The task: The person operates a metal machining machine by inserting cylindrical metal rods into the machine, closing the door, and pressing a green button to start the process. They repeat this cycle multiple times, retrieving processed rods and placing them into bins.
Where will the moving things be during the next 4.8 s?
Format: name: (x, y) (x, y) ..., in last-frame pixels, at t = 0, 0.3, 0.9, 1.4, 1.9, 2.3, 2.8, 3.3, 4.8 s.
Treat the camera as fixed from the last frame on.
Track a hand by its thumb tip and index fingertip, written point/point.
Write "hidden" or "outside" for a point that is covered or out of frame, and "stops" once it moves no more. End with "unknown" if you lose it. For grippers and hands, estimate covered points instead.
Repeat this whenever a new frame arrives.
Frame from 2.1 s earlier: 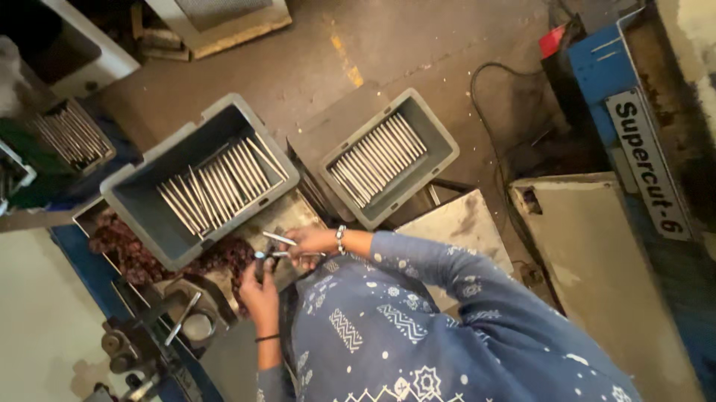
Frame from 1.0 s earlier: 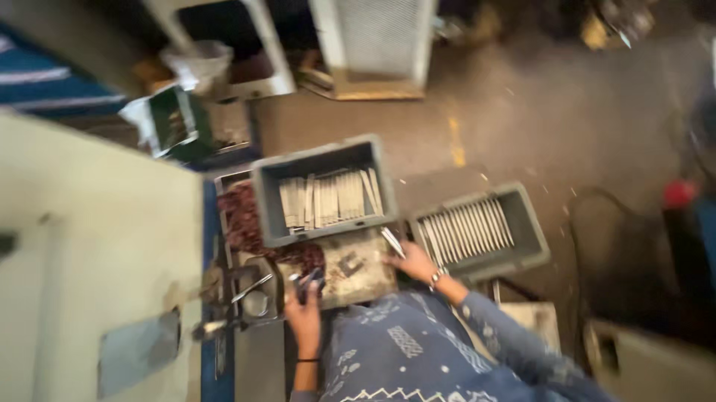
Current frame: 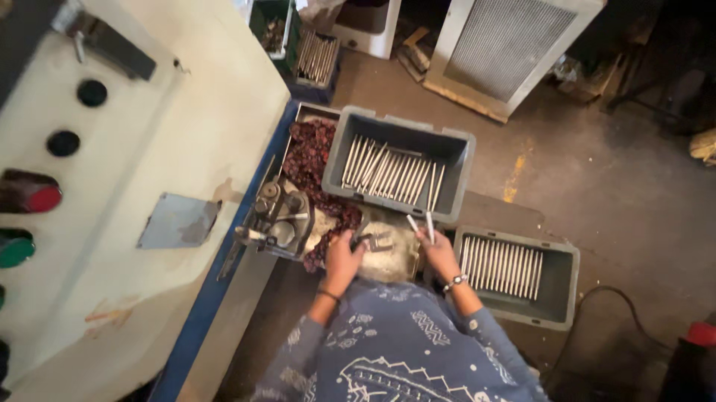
shiny metal rod: (416, 230) (423, 241) (431, 246) (411, 245) (399, 248) (412, 259) (386, 252) (376, 249) hidden
shiny metal rod: (431, 229) (439, 242) (441, 248) (419, 247) (407, 252) (420, 257) (396, 249) (385, 238) (373, 241)
dark metal snap gauge: (357, 241) (350, 236) (382, 256) (370, 270) (377, 271) (383, 267) (374, 245) (362, 239) (379, 251)
left hand: (366, 243)/(356, 233) (354, 246)/(345, 231) (380, 274)/(380, 248) (362, 270)/(372, 264) (372, 268)/(376, 254) (379, 272)/(380, 265) (378, 250)/(372, 246) (366, 245)/(359, 241) (372, 257)/(369, 248)
right hand: (415, 228)/(414, 230) (426, 247)/(425, 249) (432, 251)/(432, 261) (410, 250)/(408, 252) (396, 253)/(399, 257) (406, 253)/(409, 259) (384, 248)/(387, 258) (372, 240)/(378, 251) (368, 249)/(370, 243)

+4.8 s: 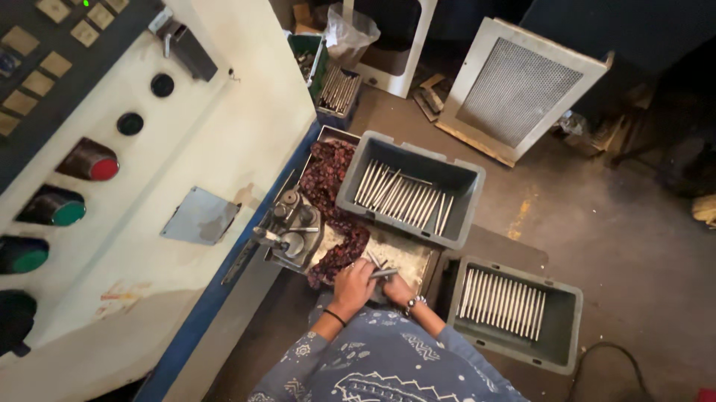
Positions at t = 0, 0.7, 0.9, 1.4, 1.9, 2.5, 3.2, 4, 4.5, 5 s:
shiny metal rod: hidden (381, 281) (386, 276) (380, 269) (378, 266) (382, 278) (493, 300) hidden hidden hidden
shiny metal rod: (377, 264) (385, 251) (391, 251) (389, 255) (397, 260) (403, 276) (486, 358) (477, 356) (324, 301) (294, 341)
dark metal snap gauge: (383, 272) (360, 267) (360, 267) (367, 269) (369, 275) (373, 287) (372, 285) (356, 287) (362, 267) (362, 267)
left hand: (375, 278)/(374, 269) (358, 274)/(353, 264) (363, 272)/(356, 266) (364, 275)/(359, 265) (366, 283)/(363, 273) (368, 297)/(367, 282) (359, 285)/(368, 270) (357, 292)/(355, 283) (328, 309)/(322, 287) (246, 389)/(240, 379)
right hand: (371, 271)/(374, 266) (374, 266)/(370, 271) (381, 264)/(380, 268) (379, 268)/(369, 260) (385, 275)/(387, 258) (393, 288)/(392, 282) (495, 310)/(497, 298) (499, 302)/(508, 286) (320, 295)/(317, 294) (279, 334)/(282, 333)

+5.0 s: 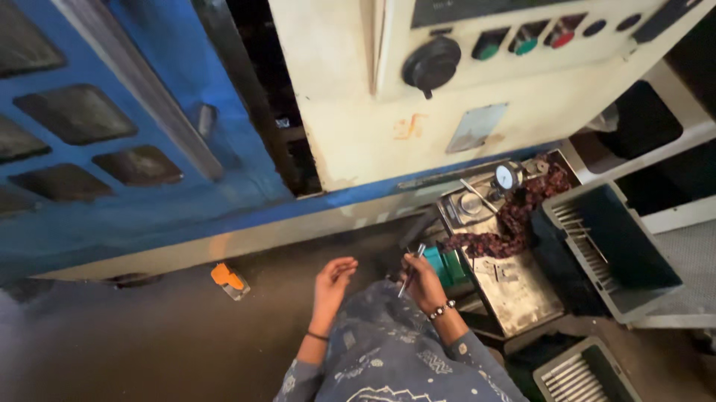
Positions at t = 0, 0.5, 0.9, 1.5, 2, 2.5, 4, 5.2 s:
shiny metal rod: (412, 270) (360, 202) (268, 150) (244, 151) (103, 181) (92, 180) (245, 137) (250, 149)
blue sliding machine door with handle: (112, 128) (112, 128) (62, 103) (29, 113) outside outside (112, 112) (163, 122)
left hand: (349, 268)/(352, 258) (225, 168)/(188, 166) (200, 90)/(127, 68) (187, 111)/(153, 88) (51, 162)/(31, 146) (35, 154)/(19, 142) (225, 104)/(210, 97) (236, 113)/(216, 103)
right hand: (407, 255)/(407, 258) (353, 173)/(345, 184) (233, 146)/(220, 111) (213, 160)/(199, 146) (79, 196)/(37, 165) (70, 193)/(34, 166) (224, 141)/(207, 121) (231, 156)/(216, 130)

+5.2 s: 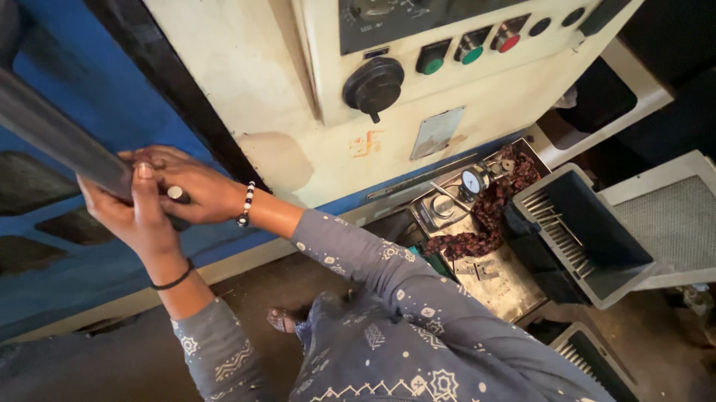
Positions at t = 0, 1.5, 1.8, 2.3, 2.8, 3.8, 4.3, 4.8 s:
blue sliding machine door with handle: (67, 179) (35, 181) (35, 179) (34, 181) (28, 183) stops
left hand: (142, 165)/(118, 155) (153, 161)/(132, 150) (153, 158)/(132, 149) (148, 163)/(128, 153) stops

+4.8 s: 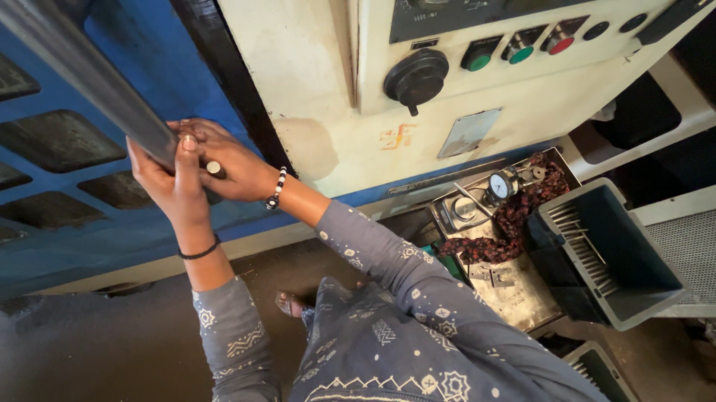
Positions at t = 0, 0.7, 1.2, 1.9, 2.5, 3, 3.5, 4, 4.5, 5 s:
shiny metal rod: (215, 170) (216, 171) (216, 169) (255, 148) (312, 142) (321, 160) (326, 188) (251, 187) (239, 188) (229, 177)
blue sliding machine door with handle: (78, 143) (80, 144) (75, 142) (49, 161) (59, 146) (58, 140) (66, 126) (37, 82) (78, 113) (114, 133)
left hand: (188, 136)/(169, 125) (189, 139)/(169, 124) (188, 136)/(165, 123) (217, 121)/(197, 111) (234, 136)/(201, 108) (224, 163)/(205, 115) (235, 176)/(214, 137) (231, 181)/(211, 151) (202, 168)/(182, 137) (194, 151)/(175, 134)
right hand: (192, 176)/(169, 153) (191, 177)/(172, 152) (191, 176)/(172, 148) (226, 151)/(212, 137) (281, 130)/(272, 111) (305, 140)/(285, 113) (315, 153)/(296, 133) (215, 181)/(203, 161) (210, 186)/(190, 159) (198, 181)/(182, 160)

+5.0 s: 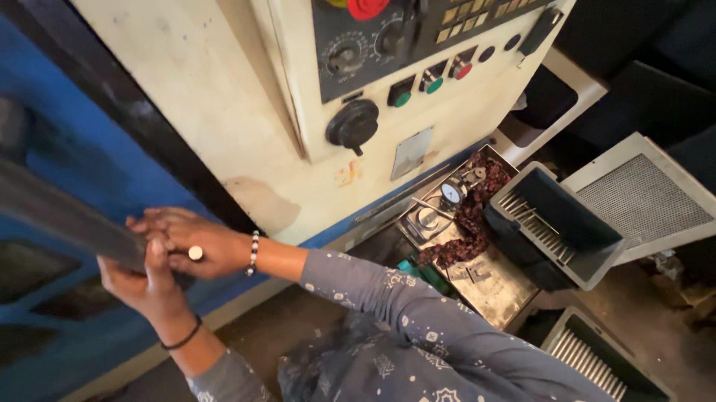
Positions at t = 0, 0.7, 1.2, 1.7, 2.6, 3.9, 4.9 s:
shiny metal rod: (196, 255) (210, 243) (239, 225) (242, 222) (227, 236) (208, 250) (206, 259)
blue sliding machine door with handle: (67, 246) outside outside outside (39, 287) (79, 251) (68, 238)
left hand: (157, 242)/(131, 229) (172, 222)/(157, 214) (185, 219)/(177, 205) (184, 222)/(169, 206) (174, 228)/(153, 207) (167, 219)/(159, 220) (166, 226)/(164, 227)
right hand: (165, 268)/(144, 251) (174, 241)/(155, 214) (212, 217)/(200, 207) (220, 221)/(213, 215) (198, 241)/(191, 234) (177, 259)/(153, 224) (179, 267)/(149, 227)

